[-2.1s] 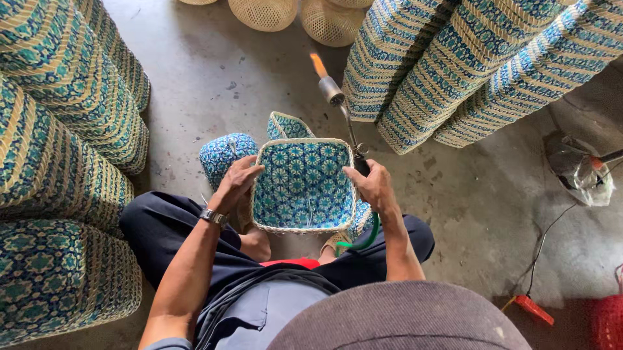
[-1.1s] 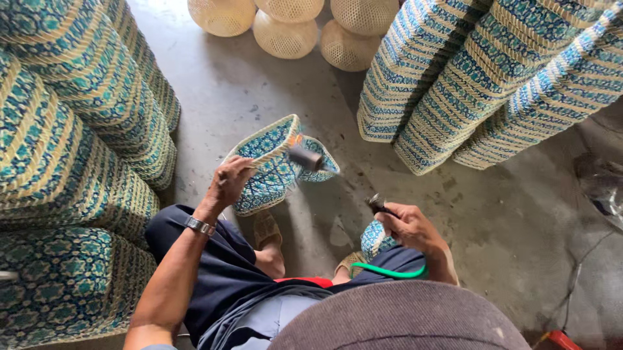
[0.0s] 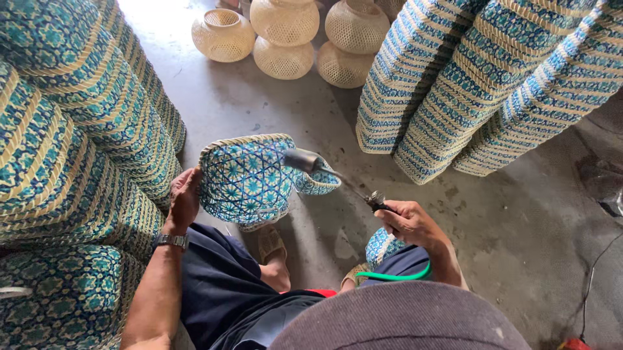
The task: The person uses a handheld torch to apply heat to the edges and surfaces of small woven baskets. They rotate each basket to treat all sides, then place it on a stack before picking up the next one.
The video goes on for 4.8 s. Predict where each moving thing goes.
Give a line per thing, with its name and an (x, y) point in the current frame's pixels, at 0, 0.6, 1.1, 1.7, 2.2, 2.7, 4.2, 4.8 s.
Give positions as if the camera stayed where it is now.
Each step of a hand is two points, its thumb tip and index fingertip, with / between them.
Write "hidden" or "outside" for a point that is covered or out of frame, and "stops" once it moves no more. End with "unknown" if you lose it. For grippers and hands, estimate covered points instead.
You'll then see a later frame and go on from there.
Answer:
handheld gas torch: (350, 186) (351, 181) (352, 185) (344, 191) (346, 192) (349, 187) (351, 189) (331, 179)
blue patterned woven basket: (247, 180) (236, 171) (234, 164) (240, 147) (238, 152) (239, 163) (251, 173) (267, 179)
left hand: (195, 171)/(208, 171) (183, 178)/(200, 168) (190, 179)/(207, 169) (220, 179)/(222, 165) (191, 172)/(212, 162) (184, 153)/(199, 161) (216, 174)/(228, 169) (245, 181)/(252, 176)
right hand: (380, 213)/(388, 226) (382, 211)/(389, 225) (381, 212)/(388, 225) (366, 219)/(374, 230) (370, 216)/(376, 227) (374, 210)/(381, 226) (374, 211)/(383, 224) (353, 207)/(359, 216)

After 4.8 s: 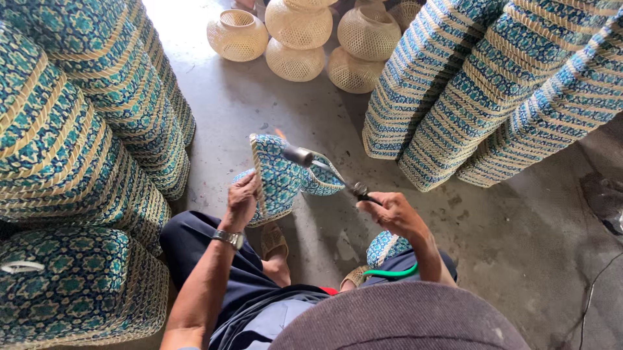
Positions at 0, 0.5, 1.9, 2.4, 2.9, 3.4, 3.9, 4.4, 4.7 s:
handheld gas torch: (341, 178) (337, 195) (366, 184) (367, 188) (369, 183) (363, 173) (356, 190) (349, 172) (368, 149)
blue patterned woven basket: (275, 175) (249, 155) (249, 151) (251, 157) (251, 162) (268, 170) (253, 156) (264, 167) (238, 157)
left hand: (255, 176)/(262, 171) (233, 167)/(237, 160) (197, 146)/(206, 139) (216, 142)/(221, 137) (204, 145)/(212, 139) (235, 163)/(242, 157) (220, 155)/(225, 151) (235, 159)/(241, 153) (193, 168)/(191, 154)
right hand: (361, 206)/(366, 216) (362, 221)/(361, 227) (392, 210)/(397, 225) (393, 211)/(399, 227) (393, 210)/(400, 225) (385, 198)/(393, 211) (377, 213)/(382, 223) (379, 202)/(379, 210) (398, 186)/(386, 191)

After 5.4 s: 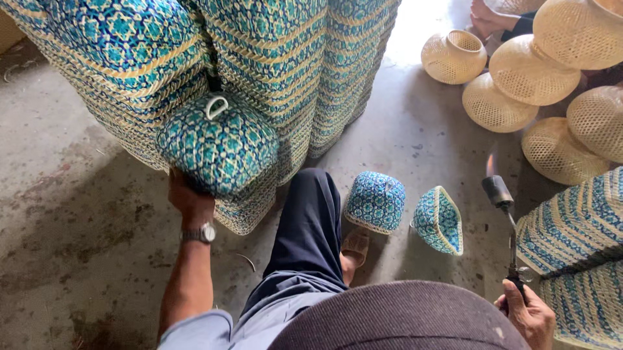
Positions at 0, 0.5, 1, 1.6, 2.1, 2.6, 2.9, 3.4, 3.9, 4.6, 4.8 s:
handheld gas torch: (513, 243) (509, 244) (510, 244) (493, 237) (484, 229) (502, 231) (501, 228) (497, 240) (480, 248) (461, 248) (460, 248)
blue patterned woven basket: (438, 221) (438, 221) (438, 221) (438, 221) (438, 221) (438, 221) (438, 221) (422, 210) (433, 164) (415, 148) (414, 155)
left hand: (172, 167)/(178, 151) (181, 168)/(189, 158) (205, 148)/(172, 138) (246, 138)/(200, 99) (224, 135)/(176, 100) (364, 207)/(370, 189) (414, 243)/(420, 222) (401, 218)/(386, 203) (398, 192)/(394, 175) (370, 181)/(365, 158) (366, 182)/(366, 156)
right hand: (508, 284)/(500, 300) (505, 283)/(499, 298) (505, 284)/(499, 303) (492, 278)/(487, 295) (482, 267)/(477, 285) (489, 265)/(484, 271) (485, 260)/(481, 263) (483, 267)/(479, 269) (470, 280)/(464, 283) (454, 284)/(450, 291) (458, 284)/(456, 291)

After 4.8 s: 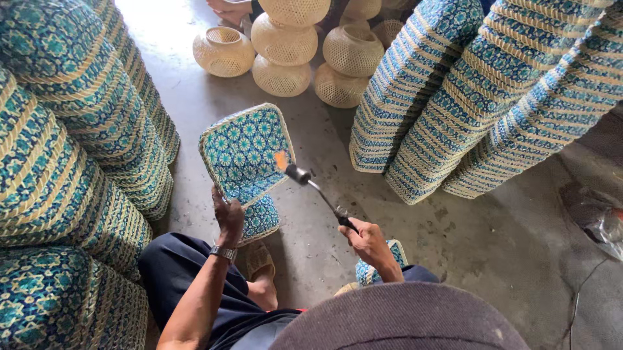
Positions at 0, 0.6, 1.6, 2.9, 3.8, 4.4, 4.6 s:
handheld gas torch: (327, 199) (341, 188) (321, 189) (303, 212) (347, 183) (365, 170) (355, 171)
blue patterned woven basket: (247, 155) (263, 168) (283, 183) (270, 163) (285, 193) (317, 222) (311, 225)
left hand: (232, 200)/(215, 180) (235, 208)/(231, 182) (245, 213)/(246, 190) (246, 204)/(229, 185) (290, 241)/(287, 231) (268, 229)/(267, 215) (276, 229)/(282, 214)
right hand: (342, 226)/(346, 231) (354, 218)/(356, 226) (338, 218)/(338, 223) (326, 239)/(325, 242) (321, 212)/(335, 223) (355, 207)/(363, 209) (352, 208)/(359, 208)

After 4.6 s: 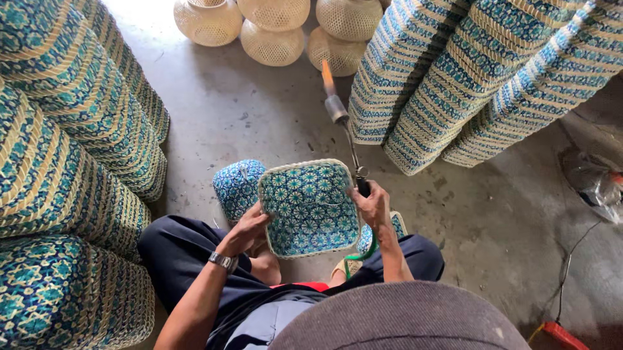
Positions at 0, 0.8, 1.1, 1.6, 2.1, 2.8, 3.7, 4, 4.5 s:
handheld gas torch: (352, 149) (292, 196) (288, 200) (288, 192) (290, 207) (308, 188) (304, 182) (296, 173) (332, 198)
blue patterned woven basket: (309, 208) (258, 169) (251, 164) (236, 166) (224, 159) (225, 166) (252, 166) (273, 174) (241, 148)
left hand: (272, 213)/(279, 197) (246, 205)/(235, 190) (248, 210)/(242, 197) (242, 204)/(236, 198) (232, 196)/(227, 192) (237, 201)/(237, 199) (234, 197)/(230, 187) (248, 194)/(247, 187) (216, 172)/(217, 169)
right hand: (351, 188)/(358, 188) (312, 219)/(315, 221) (310, 220)/(316, 222) (310, 218)/(315, 219) (317, 223)/(320, 224) (328, 213)/(334, 217) (325, 204)/(328, 207) (315, 199)/(318, 201) (354, 219)/(359, 233)

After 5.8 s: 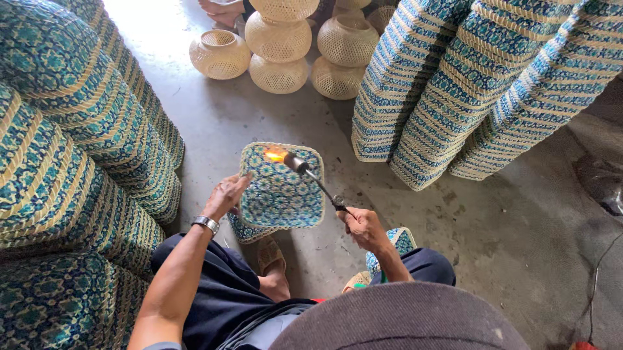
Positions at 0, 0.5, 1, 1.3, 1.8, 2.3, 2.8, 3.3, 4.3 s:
handheld gas torch: (324, 189) (354, 203) (342, 204) (345, 200) (337, 211) (332, 207) (323, 199) (340, 194) (335, 190)
blue patterned woven basket: (281, 185) (252, 188) (243, 175) (257, 179) (263, 189) (257, 185) (248, 199) (236, 192) (220, 180)
left hand: (249, 173)/(246, 181) (223, 164)/(218, 165) (236, 148)/(234, 132) (241, 156)/(237, 142) (255, 174)/(246, 158) (249, 184)/(247, 167) (229, 185)/(230, 179) (201, 184)/(203, 184) (172, 199)/(178, 186)
right hand: (338, 213)/(337, 223) (375, 232)/(376, 250) (364, 230)/(368, 250) (368, 228)/(370, 248) (363, 235)/(367, 252) (353, 228)/(358, 243) (353, 216)/(359, 233) (366, 213)/(372, 230) (364, 213)/(369, 231)

